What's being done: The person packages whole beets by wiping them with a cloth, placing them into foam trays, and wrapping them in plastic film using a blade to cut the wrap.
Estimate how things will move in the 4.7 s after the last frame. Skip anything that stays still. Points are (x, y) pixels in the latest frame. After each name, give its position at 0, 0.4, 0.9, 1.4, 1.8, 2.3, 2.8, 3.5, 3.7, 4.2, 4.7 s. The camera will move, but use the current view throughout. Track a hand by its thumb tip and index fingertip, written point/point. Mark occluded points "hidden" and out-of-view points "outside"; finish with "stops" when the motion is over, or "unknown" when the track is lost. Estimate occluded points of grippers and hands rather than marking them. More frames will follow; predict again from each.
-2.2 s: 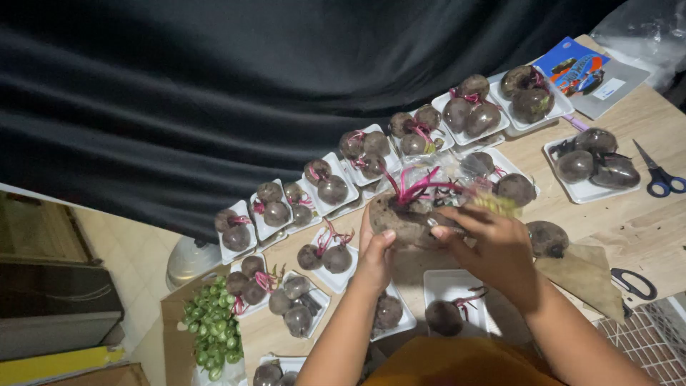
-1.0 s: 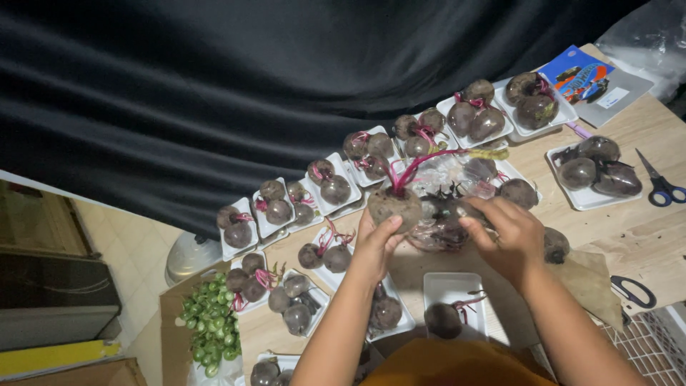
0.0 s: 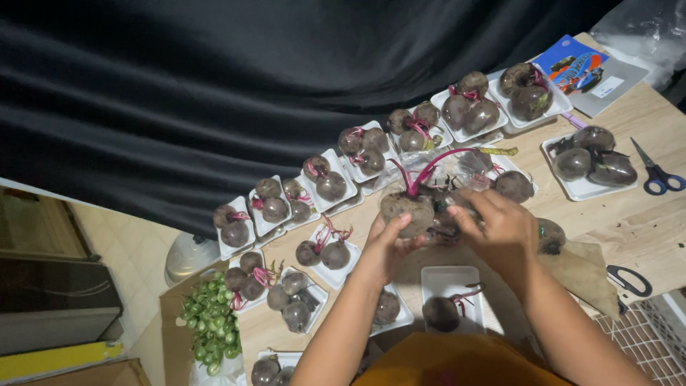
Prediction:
large beet with long pink stems: (407, 211) (393, 210) (396, 214) (399, 214) (401, 216) (395, 214) (403, 217) (381, 209) (382, 212) (386, 224) (394, 226)
green utility knife: (459, 204) (477, 205) (431, 225) (446, 223) (443, 224) (442, 222) (442, 221) (474, 205) (471, 205) (452, 223) (450, 212)
left hand: (409, 217)/(405, 204) (402, 216)/(378, 193) (422, 229)/(380, 191) (425, 230)/(382, 189) (429, 237)/(384, 191) (428, 230)/(377, 189) (434, 238)/(385, 196) (387, 217)/(371, 197) (363, 211)/(389, 206) (350, 210)/(406, 216) (363, 209)/(405, 219)
right hand: (453, 207)/(459, 194) (476, 211)/(478, 204) (433, 230)/(432, 220) (442, 224)/(444, 214) (444, 225)/(441, 217) (439, 229)/(439, 216) (429, 226)/(440, 214) (477, 212)/(479, 213) (464, 214)/(467, 202) (450, 226)/(443, 217) (464, 208)/(466, 243)

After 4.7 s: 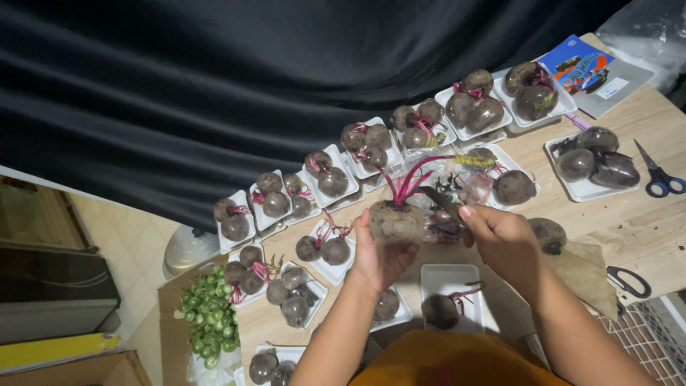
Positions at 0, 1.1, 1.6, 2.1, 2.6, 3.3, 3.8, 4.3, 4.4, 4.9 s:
large beet with long pink stems: (396, 222) (390, 223) (353, 263) (362, 292) (361, 315) (434, 282) (431, 282) (428, 275) stops
green utility knife: (452, 209) (470, 222) (518, 259) (502, 275) (506, 287) stops
round beet with short stems: (439, 311) (439, 311) (439, 311) (439, 311) (435, 313) (599, 381) (522, 355) (477, 333) (474, 326) (466, 313)
left hand: (366, 204)/(407, 215) (357, 192)/(406, 210) (325, 255)/(355, 255) (344, 294)/(363, 285) (350, 315)/(359, 314) (446, 302)/(442, 271) (451, 292)/(433, 265) (443, 288)/(426, 260) (445, 288)/(423, 262) (442, 291)/(431, 262)
right hand: (467, 204)/(468, 240) (462, 224)/(459, 214) (513, 265)/(518, 263) (474, 289)/(480, 263) (446, 338)/(427, 315) outside/(596, 358) (535, 356)/(523, 356) (497, 324)/(461, 334) (492, 317)/(458, 330) (478, 308)/(470, 326)

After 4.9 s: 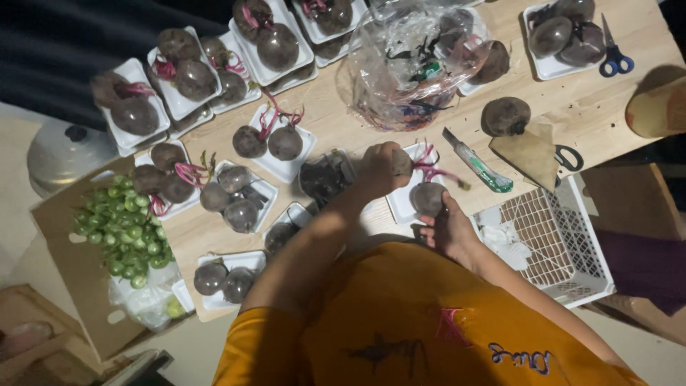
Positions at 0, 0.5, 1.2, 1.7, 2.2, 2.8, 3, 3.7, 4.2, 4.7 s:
large beet with long pink stems: (393, 163) (395, 167) (393, 167) (390, 164) (393, 163) (390, 172) (394, 172) (392, 164) (354, 153) (234, 197)
round beet with short stems: (429, 198) (430, 198) (431, 197) (431, 197) (431, 197) (431, 202) (435, 203) (442, 196) (409, 191) (305, 220)
white foam tray: (413, 184) (413, 184) (413, 184) (413, 184) (413, 184) (417, 191) (419, 191) (425, 179) (384, 179) (275, 213)
wrapped tray of two beets: (229, 280) (229, 280) (229, 280) (229, 280) (229, 280) (229, 280) (229, 280) (229, 280) (229, 280) (242, 270)
left hand: (408, 179)/(398, 149) (408, 180)/(409, 155) (402, 181)/(402, 158) (396, 168)/(401, 157) (391, 174)/(396, 150) (402, 167)/(380, 190) (400, 165)/(387, 188) (398, 157)/(378, 169) (250, 222)/(242, 225) (221, 297)/(219, 302)
right hand: (444, 192)/(429, 210) (441, 203)/(441, 210) (445, 222)/(434, 218) (461, 196)/(457, 190) (435, 232)/(431, 225) (436, 161)/(435, 171) (425, 160)/(422, 173) (443, 151)/(432, 160) (401, 151)/(394, 159) (284, 184)/(279, 195)

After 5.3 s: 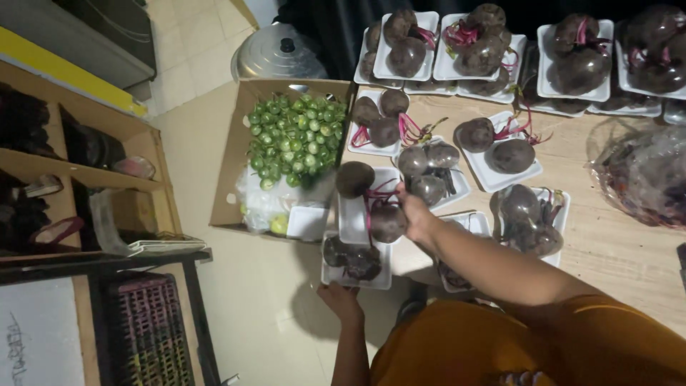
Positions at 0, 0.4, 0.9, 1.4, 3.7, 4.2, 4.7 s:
round beet with short stems: (387, 222) (378, 212) (373, 207) (371, 212) stops
white foam tray: (370, 206) (367, 197) stops
wrapped tray of two beets: (356, 261) (350, 271) (350, 270) (363, 266) (374, 260) stops
wrapped tray of three beets: (431, 173) (431, 173) (431, 173) (433, 176) (666, 291) stops
foam tray with two unwrapped beets: (501, 150) (501, 150) (501, 150) (501, 150) (501, 150) (470, 147) (441, 136)
left hand: (334, 285)/(330, 280) (323, 290)/(318, 285) (320, 287)/(317, 282) (337, 288)/(332, 286) unknown
right hand: (398, 182)/(385, 196) (395, 180)/(385, 184) (394, 177)/(389, 177) (469, 206)/(463, 198) (563, 188)/(585, 170) (480, 162)/(509, 145) (495, 161)/(507, 143)

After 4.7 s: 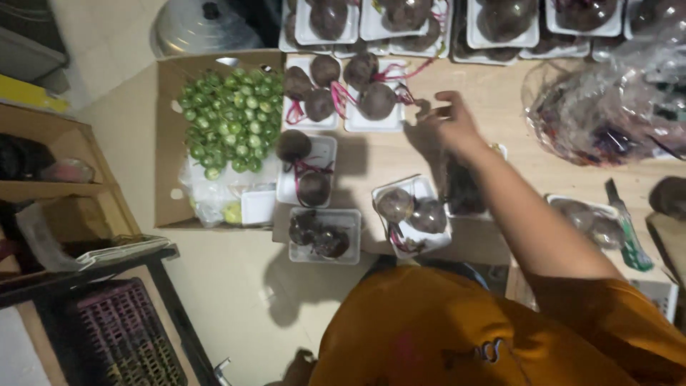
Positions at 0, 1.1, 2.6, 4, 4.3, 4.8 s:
green utility knife: (627, 227) (627, 227) (649, 288) outside stops
wrapped tray of three beets: (587, 223) (564, 235) (578, 229) (560, 228) (561, 226) (556, 230)
left hand: (312, 355)/(307, 352) (535, 269)/(542, 240) (553, 252)/(603, 220) (581, 265)/(576, 260) (579, 267)/(585, 262) (554, 271)/(562, 262)
right hand: (426, 123)/(437, 102) (577, 266)/(587, 247) (620, 308)/(618, 290) (567, 269)/(562, 258) (563, 273)/(561, 272) (572, 276)/(575, 278)

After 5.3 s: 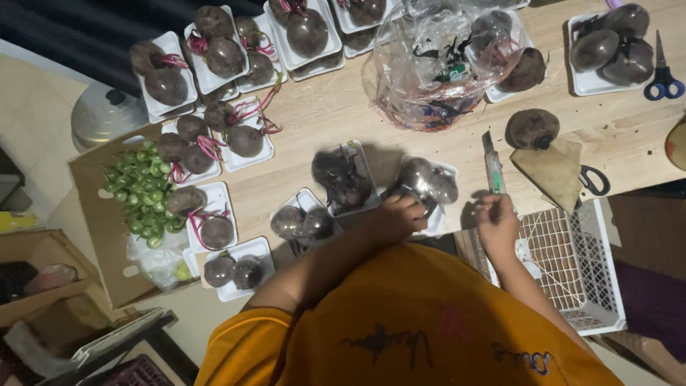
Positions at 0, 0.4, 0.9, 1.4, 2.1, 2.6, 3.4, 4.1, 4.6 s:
left hand: (425, 229)/(418, 226) (420, 231)/(417, 227) (420, 233)/(415, 230) (424, 227)/(415, 210) (434, 200)/(428, 196) (427, 192)/(421, 191) (407, 182)/(408, 179) (410, 184)/(409, 185) (391, 175)/(385, 175)
right hand: (480, 211)/(478, 204) (430, 221)/(431, 216) (468, 196)/(471, 199) (448, 204)/(451, 204) (433, 198)/(433, 197) (445, 199)/(443, 201) (471, 186)/(477, 180) (450, 165)/(452, 167) (483, 149)/(481, 147)

